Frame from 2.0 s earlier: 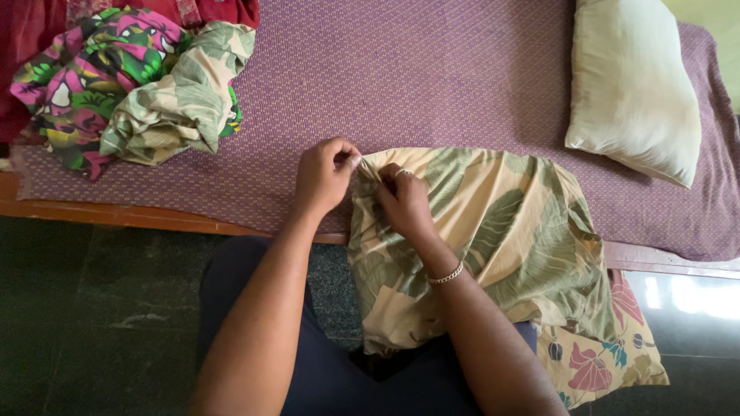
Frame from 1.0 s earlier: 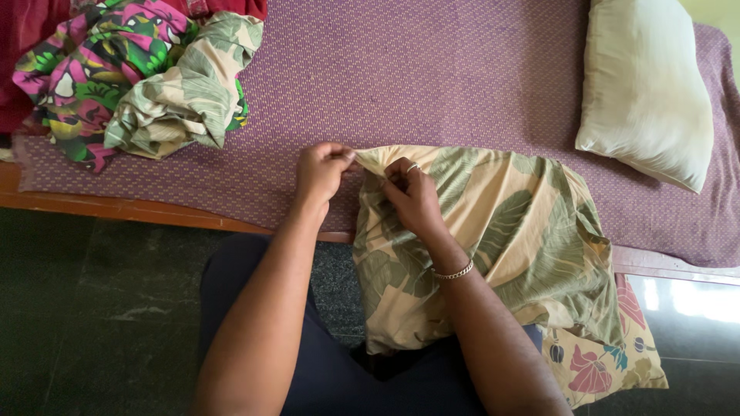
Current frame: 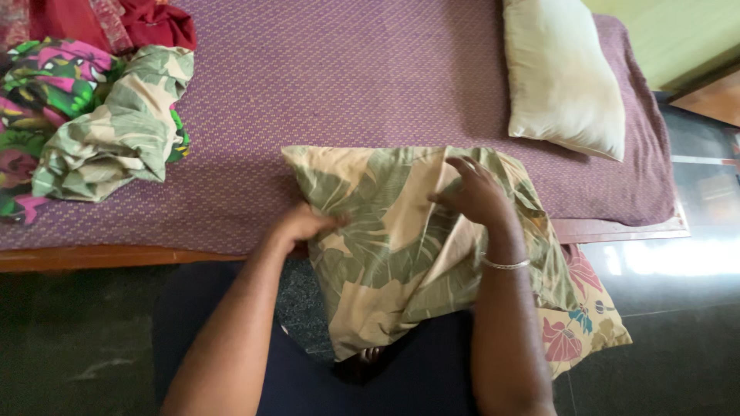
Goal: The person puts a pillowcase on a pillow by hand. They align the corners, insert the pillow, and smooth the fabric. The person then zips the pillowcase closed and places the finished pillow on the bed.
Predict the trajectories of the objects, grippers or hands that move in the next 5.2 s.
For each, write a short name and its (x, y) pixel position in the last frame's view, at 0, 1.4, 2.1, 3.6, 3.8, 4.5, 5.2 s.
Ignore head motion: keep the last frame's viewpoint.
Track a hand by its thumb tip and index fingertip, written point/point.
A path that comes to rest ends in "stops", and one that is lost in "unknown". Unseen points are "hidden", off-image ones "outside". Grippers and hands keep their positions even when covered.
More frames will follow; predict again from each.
pillow in green leaf-print pillowcase: (428, 240) (340, 149) (355, 151) (345, 144) (337, 133) (343, 142) (333, 146)
left hand: (349, 219)/(334, 207) (393, 216)/(377, 190) (415, 229)/(408, 228) (278, 120)/(230, 72) (278, 182)/(245, 136) (269, 185)/(268, 177) (279, 236)/(273, 230)
right hand: (431, 200)/(451, 163) (437, 193)/(459, 181) (414, 195)/(427, 181) (403, 241)/(414, 238) (426, 194)/(437, 183) (427, 185)/(429, 183) (414, 214)/(414, 212)

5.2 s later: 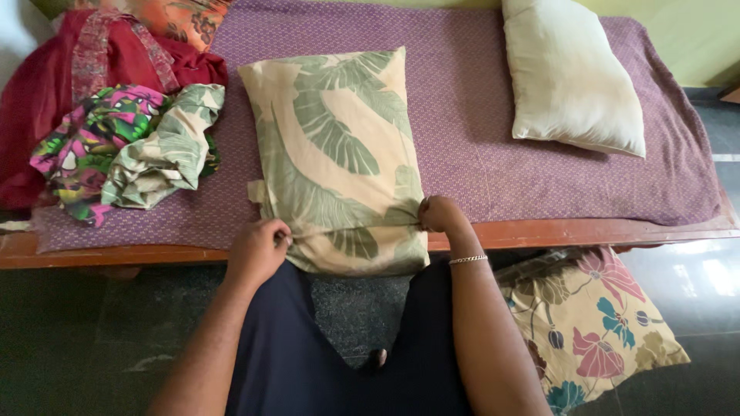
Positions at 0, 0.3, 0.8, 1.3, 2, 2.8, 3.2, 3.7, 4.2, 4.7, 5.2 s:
pillow in green leaf-print pillowcase: (338, 162) (338, 159) (358, 136) (365, 147) (369, 149) (368, 146) (360, 148) (364, 148) stops
left hand: (291, 239)/(286, 235) (285, 218)/(262, 206) (323, 142)/(294, 85) (305, 214)/(266, 204) (314, 211)/(287, 198) (326, 203)/(318, 176) (322, 206)/(314, 174) (332, 216)/(309, 180) (332, 211)/(304, 174) (298, 197)/(293, 184) (292, 206)/(294, 208)
right hand: (423, 221)/(423, 219) (416, 200)/(429, 195) (426, 181)/(441, 154) (413, 200)/(441, 184) (385, 179)/(387, 165) (337, 224)/(360, 191) (400, 200)/(420, 186) (395, 214)/(425, 201) (428, 208)/(456, 206) (448, 204)/(456, 197) (453, 191)/(462, 198)

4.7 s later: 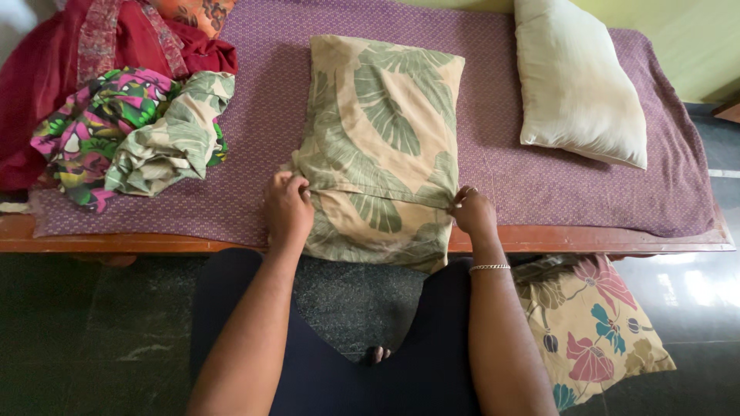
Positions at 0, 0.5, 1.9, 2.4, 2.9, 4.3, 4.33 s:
pillow in green leaf-print pillowcase: (379, 150) (377, 147) (481, 112) (383, 137) (385, 140) (398, 142) (398, 144)
left hand: (305, 191)/(302, 178) (298, 200)/(300, 202) (368, 200)/(368, 194) (303, 168)/(314, 180) (335, 216)/(312, 196) (341, 197)/(332, 186) (335, 197)/(327, 185)
right hand: (451, 206)/(460, 200) (458, 193)/(465, 202) (519, 117)/(542, 67) (349, 207)/(360, 150) (441, 194)/(478, 182) (458, 181)/(458, 178) (459, 185)/(458, 180)

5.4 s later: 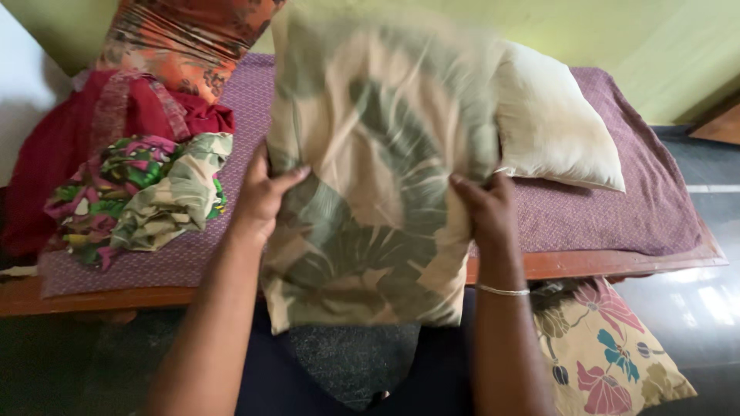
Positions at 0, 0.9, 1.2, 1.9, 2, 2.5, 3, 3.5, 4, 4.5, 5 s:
pillow in green leaf-print pillowcase: (376, 173) (347, 199) (349, 148) (360, 108) (353, 54) (373, 253) (369, 267) (366, 265) (364, 249) (369, 256) (364, 256)
left hand: (305, 172)/(291, 131) (208, 71)/(225, 107) outside unknown
right hand: (453, 177)/(463, 165) (510, 72)/(492, 97) outside/(637, 14) outside outside (523, 307)/(520, 318) (397, 277)/(406, 265) (342, 207)/(352, 183) (339, 217)/(350, 189) (369, 209)/(405, 189) (404, 202)/(408, 197)

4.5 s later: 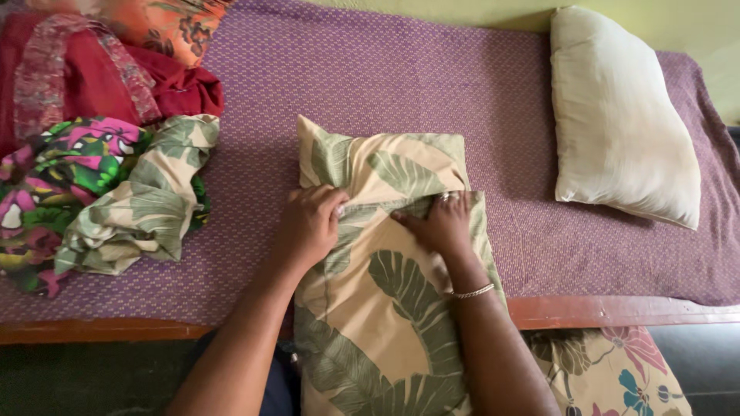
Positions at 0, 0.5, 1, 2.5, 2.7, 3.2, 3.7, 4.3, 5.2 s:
left hand: (333, 203)/(340, 195) (312, 196)/(307, 188) (344, 209)/(328, 198) (315, 190)/(300, 195) (310, 181)/(301, 188) (333, 196)/(327, 185) (327, 199)/(326, 195) (342, 200)/(346, 193) (322, 186)/(308, 193)
right hand: (396, 212)/(443, 187) (443, 211)/(447, 203) (463, 201)/(464, 193) (459, 186)/(467, 186) (467, 176)/(472, 177) (429, 188)/(435, 175) (436, 199)/(439, 188) (412, 192)/(410, 184) (442, 185)/(452, 180)

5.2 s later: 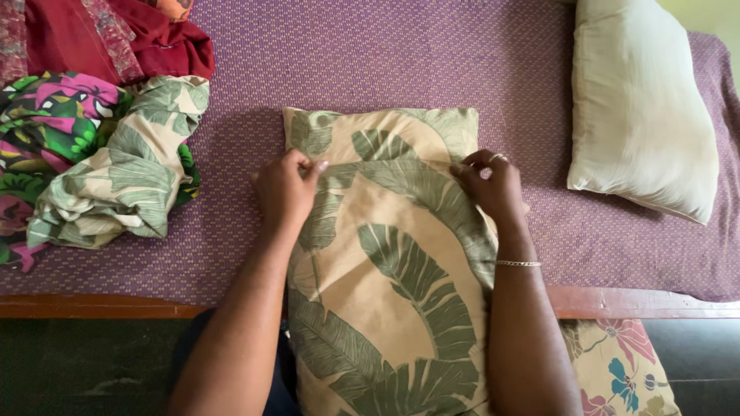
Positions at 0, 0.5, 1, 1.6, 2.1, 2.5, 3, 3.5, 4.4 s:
pillow in green leaf-print pillowcase: (390, 266) (390, 262) (390, 261) (395, 267) (402, 264) (424, 232) (432, 214) (457, 214) (470, 261)
left hand: (328, 162)/(311, 169) (323, 161)/(285, 166) (328, 157)/(301, 167) (321, 159)/(305, 168) (297, 176)/(296, 173) (306, 161)/(307, 168) (331, 135)/(326, 146) (340, 128)/(345, 137) (288, 149)/(284, 145)
right hand: (457, 167)/(468, 163) (470, 167)/(483, 153) (473, 173)/(474, 181) (476, 181)/(484, 183) (489, 205)/(490, 186) (519, 141)/(529, 120) (367, 302)/(389, 266) (543, 264)/(569, 246) (600, 379)/(619, 354)

